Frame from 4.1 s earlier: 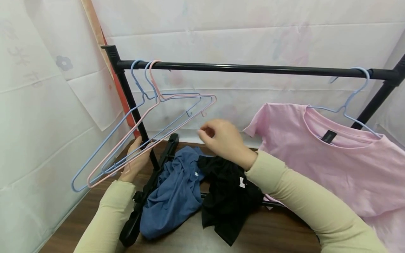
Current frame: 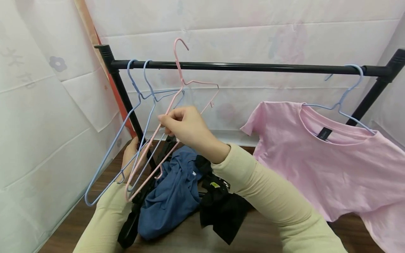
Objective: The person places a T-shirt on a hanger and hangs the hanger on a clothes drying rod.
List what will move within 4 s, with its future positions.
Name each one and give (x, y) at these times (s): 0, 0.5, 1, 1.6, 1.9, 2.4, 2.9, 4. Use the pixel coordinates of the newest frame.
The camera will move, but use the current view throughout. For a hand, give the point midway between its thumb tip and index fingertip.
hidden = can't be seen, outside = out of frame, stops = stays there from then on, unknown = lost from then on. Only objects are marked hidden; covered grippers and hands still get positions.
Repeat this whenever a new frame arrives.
pink wire hanger: (178, 108) (190, 115) (197, 120) (205, 130) (211, 133) (221, 137) (230, 132) (247, 141)
right hand: (154, 124) (171, 135) (186, 146) (206, 155) (219, 153) (235, 153) (246, 147) (265, 151)

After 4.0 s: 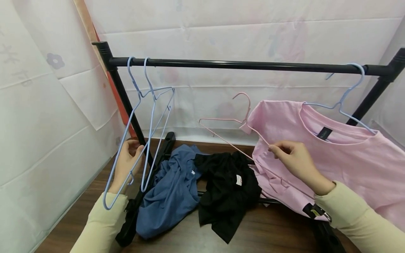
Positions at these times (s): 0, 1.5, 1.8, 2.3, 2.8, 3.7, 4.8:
pink wire hanger: (247, 140) (264, 142) (263, 143) (265, 143) (271, 144) (270, 145) (264, 151)
left hand: (135, 144) (210, 147) (221, 150) (225, 154) (219, 152) (204, 137) (195, 128)
right hand: (265, 150) (285, 155) (286, 156) (291, 157) (296, 158) (301, 162) (297, 166)

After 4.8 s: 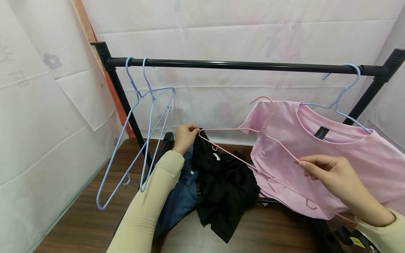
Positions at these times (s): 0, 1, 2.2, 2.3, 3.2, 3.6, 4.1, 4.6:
pink wire hanger: (263, 151) (257, 145) (249, 142) (248, 142) (243, 134) (239, 132) (235, 132) (235, 132)
black T-shirt: (224, 185) (224, 183) (222, 177) (222, 177) (221, 172) (223, 170) stops
left hand: (194, 128) (200, 122) (210, 116) (209, 116) (211, 110) (216, 110) (225, 110) (224, 111)
right hand: (295, 165) (285, 159) (273, 153) (273, 152) (267, 148) (262, 146) (257, 145) (258, 145)

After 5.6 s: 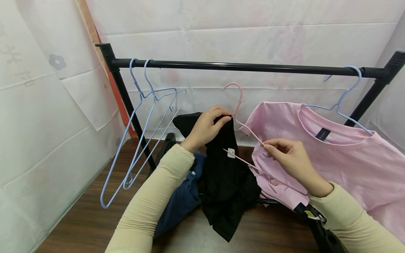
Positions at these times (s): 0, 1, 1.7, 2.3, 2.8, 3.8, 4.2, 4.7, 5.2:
pink wire hanger: (234, 134) (231, 134) (228, 133) (226, 132) (224, 131) (219, 128) (218, 127) stops
black T-shirt: (226, 172) (225, 173) (223, 173) (223, 172) (226, 170) (234, 166) (236, 164) (240, 164) (241, 162)
left hand: (227, 117) (223, 118) (220, 117) (218, 115) (215, 114) (210, 111) (209, 111) (208, 112) (206, 113)
right hand: (260, 147) (251, 154) (232, 184) (233, 193) (244, 180) (274, 168) (279, 166) (291, 160) (299, 155)

